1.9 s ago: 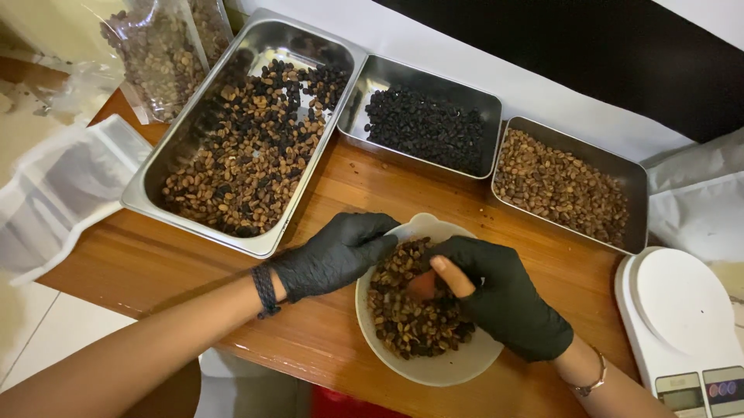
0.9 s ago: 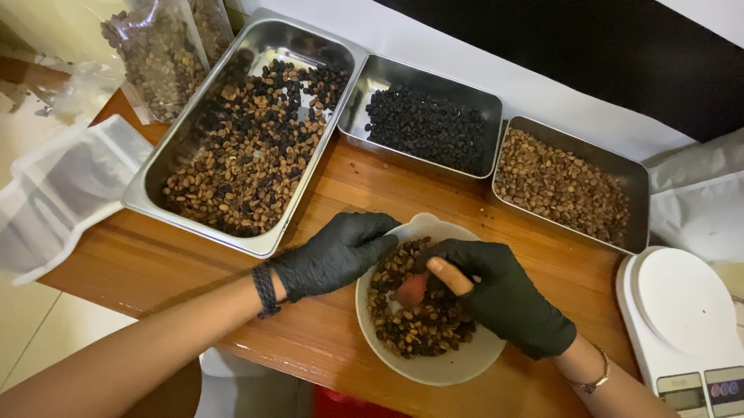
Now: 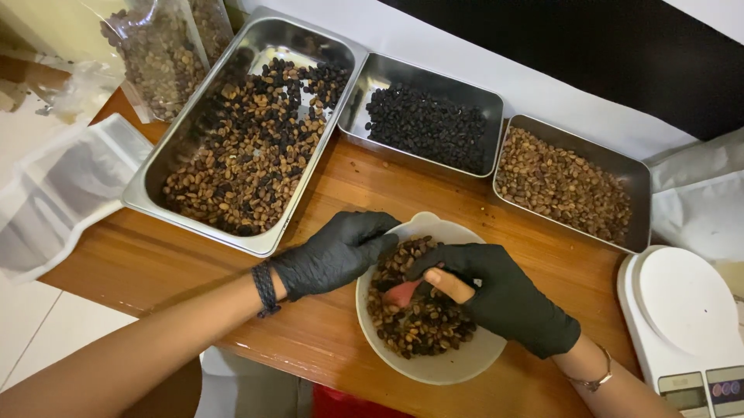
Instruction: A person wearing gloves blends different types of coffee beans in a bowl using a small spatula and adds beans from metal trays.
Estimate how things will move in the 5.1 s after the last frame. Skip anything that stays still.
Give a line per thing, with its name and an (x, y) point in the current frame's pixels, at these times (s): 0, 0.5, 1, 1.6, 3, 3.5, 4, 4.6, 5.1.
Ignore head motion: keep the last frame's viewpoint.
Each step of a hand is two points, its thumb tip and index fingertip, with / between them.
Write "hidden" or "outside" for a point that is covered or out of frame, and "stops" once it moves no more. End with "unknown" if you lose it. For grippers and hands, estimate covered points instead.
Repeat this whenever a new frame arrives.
small pink spoon: (403, 291) (405, 309) (419, 297) (561, 156) (432, 279) (433, 272) (411, 293) (405, 297) (403, 298)
left hand: (396, 236)/(400, 242) (396, 235)/(400, 244) (399, 234)/(407, 229) (394, 238)/(400, 245) (396, 237)/(401, 245) (397, 235)/(403, 243) (399, 234)/(405, 239) (398, 237)/(404, 243) (400, 235)/(404, 246)
right hand: (426, 271)/(417, 284) (423, 286)/(419, 302) (433, 258)/(441, 288) (610, 142)/(589, 144) (447, 248)/(458, 281) (451, 247)/(453, 271) (429, 269)/(420, 289) (424, 276)/(422, 292) (422, 277)/(409, 286)

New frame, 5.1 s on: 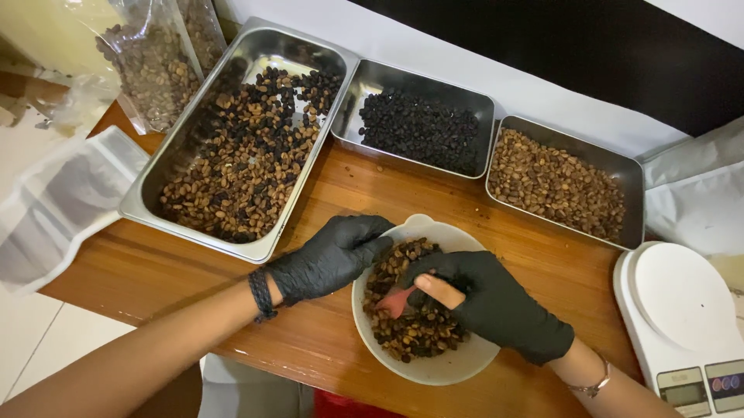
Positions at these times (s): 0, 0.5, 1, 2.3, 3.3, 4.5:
small pink spoon: (398, 300) (395, 309) (401, 314) (511, 212) (410, 289) (416, 308)
left hand: (393, 236)/(398, 247) (391, 239)/(398, 244) (394, 237)/(394, 252) (391, 241)/(403, 238) (389, 238)/(399, 242) (391, 237)/(401, 225)
right hand: (416, 278)/(403, 287) (415, 285)/(413, 306) (419, 284)/(408, 298) (562, 179)/(530, 208) (424, 263)/(429, 288) (430, 250)/(436, 294)

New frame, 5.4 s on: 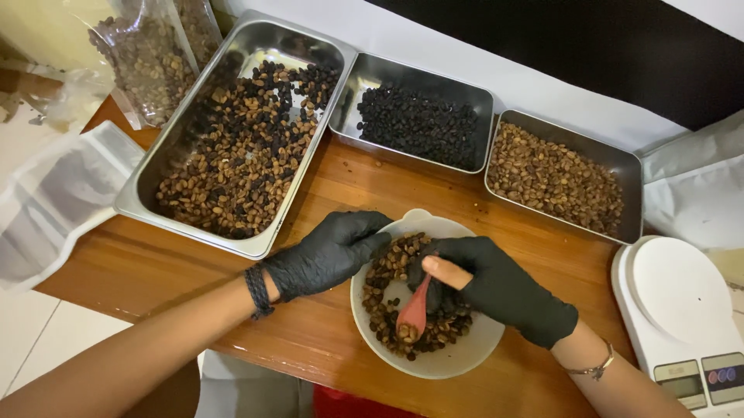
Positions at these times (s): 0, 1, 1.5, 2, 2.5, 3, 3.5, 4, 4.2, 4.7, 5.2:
small pink spoon: (416, 307) (416, 319) (413, 295) (417, 322) (422, 318) (421, 314) (410, 320) (413, 325) (415, 321) (524, 202) (483, 223)
left hand: (390, 231)/(400, 224) (390, 232)/(399, 237) (389, 233)/(396, 239) (389, 234)/(397, 240) (390, 232)/(396, 240) (389, 235)/(396, 238) (388, 233)/(392, 242) (389, 232)/(395, 239) (389, 235)/(397, 238) (385, 236)/(396, 222) (385, 232)/(395, 229)
right hand: (421, 256)/(424, 291) (426, 274)/(418, 296) (422, 265)/(423, 302) (415, 278)/(435, 307) (417, 269)/(438, 299) (422, 266)/(437, 297) (414, 282)/(429, 309) (419, 279)/(443, 304) (423, 272)/(445, 297) (545, 181)/(536, 190) (523, 188)/(510, 204)

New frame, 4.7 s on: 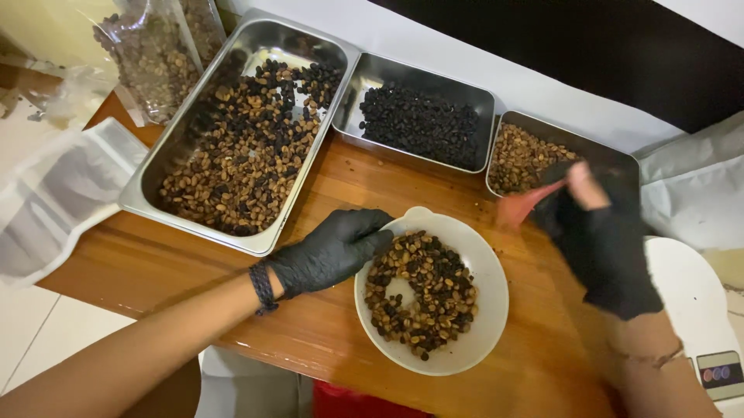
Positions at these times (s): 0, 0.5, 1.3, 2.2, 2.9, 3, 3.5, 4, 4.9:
small pink spoon: (527, 202) (488, 222) (434, 299) (445, 237) (422, 238) (419, 244) (412, 250) (417, 279) (419, 283)
left hand: (390, 234)/(401, 221) (391, 231)/(400, 228) (404, 239)/(418, 231) (435, 208)/(458, 198) (424, 200)/(446, 193) (424, 199)/(444, 193) (423, 210)/(445, 197) (425, 207)/(446, 198) (423, 205)/(439, 201)
right hand: (548, 181)/(539, 190) (528, 187)/(514, 203) (438, 247)/(456, 292) (478, 227)/(456, 229) (454, 240)/(436, 235) (449, 247)/(431, 237) (445, 246)/(426, 250) (435, 262)/(433, 282) (437, 266)/(444, 291)

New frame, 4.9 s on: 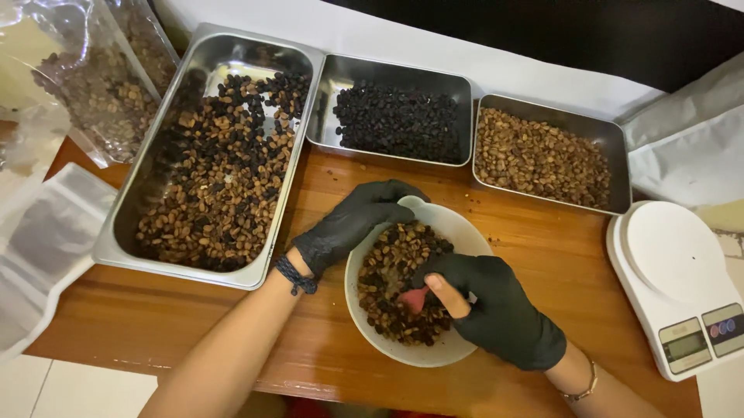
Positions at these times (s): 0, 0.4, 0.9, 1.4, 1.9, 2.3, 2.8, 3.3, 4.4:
small pink spoon: (415, 297) (419, 296) (472, 235) (533, 178) (447, 291) (452, 298) (449, 293) (463, 225) (449, 202)
left hand: (408, 213)/(424, 204) (408, 217)/(426, 204) (416, 215)/(427, 200) (419, 215)/(431, 201) (415, 221)/(429, 207) (417, 219)/(431, 207) (418, 215)/(432, 207) (420, 214)/(432, 201) (427, 213)/(439, 203)
right hand: (431, 278)/(442, 301) (436, 263)/(446, 296) (522, 196)/(502, 225) (576, 183)/(564, 173) (460, 264)/(465, 295) (454, 269)/(469, 293) (458, 254)/(451, 279) (503, 201)/(477, 220) (492, 221)/(466, 211)

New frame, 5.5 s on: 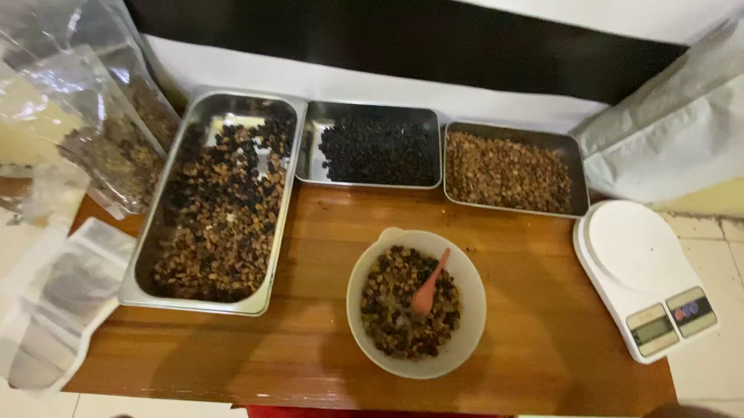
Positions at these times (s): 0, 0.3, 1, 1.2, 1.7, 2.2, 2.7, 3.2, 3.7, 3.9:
small pink spoon: (429, 286) (429, 286) (429, 286) (429, 286) (429, 286) (429, 286) (423, 290) (430, 297) (396, 250) (384, 257)
left hand: (392, 404)/(398, 321) (359, 250)/(360, 199) (186, 252)/(189, 219) (187, 258)/(185, 228) (157, 274)/(156, 248) (238, 378)/(235, 321) (374, 234)/(380, 202) (373, 253)/(394, 215) (369, 240)/(376, 200) (376, 234)/(381, 198)
right hand: (577, 357)/(560, 320) (655, 288)/(628, 252) (564, 235)/(550, 221) (579, 216)/(563, 200) (540, 221)/(523, 205) (571, 294)/(524, 253) (432, 287)/(426, 273) (437, 287)/(412, 258) (418, 256)/(405, 247) (398, 256)/(387, 252)

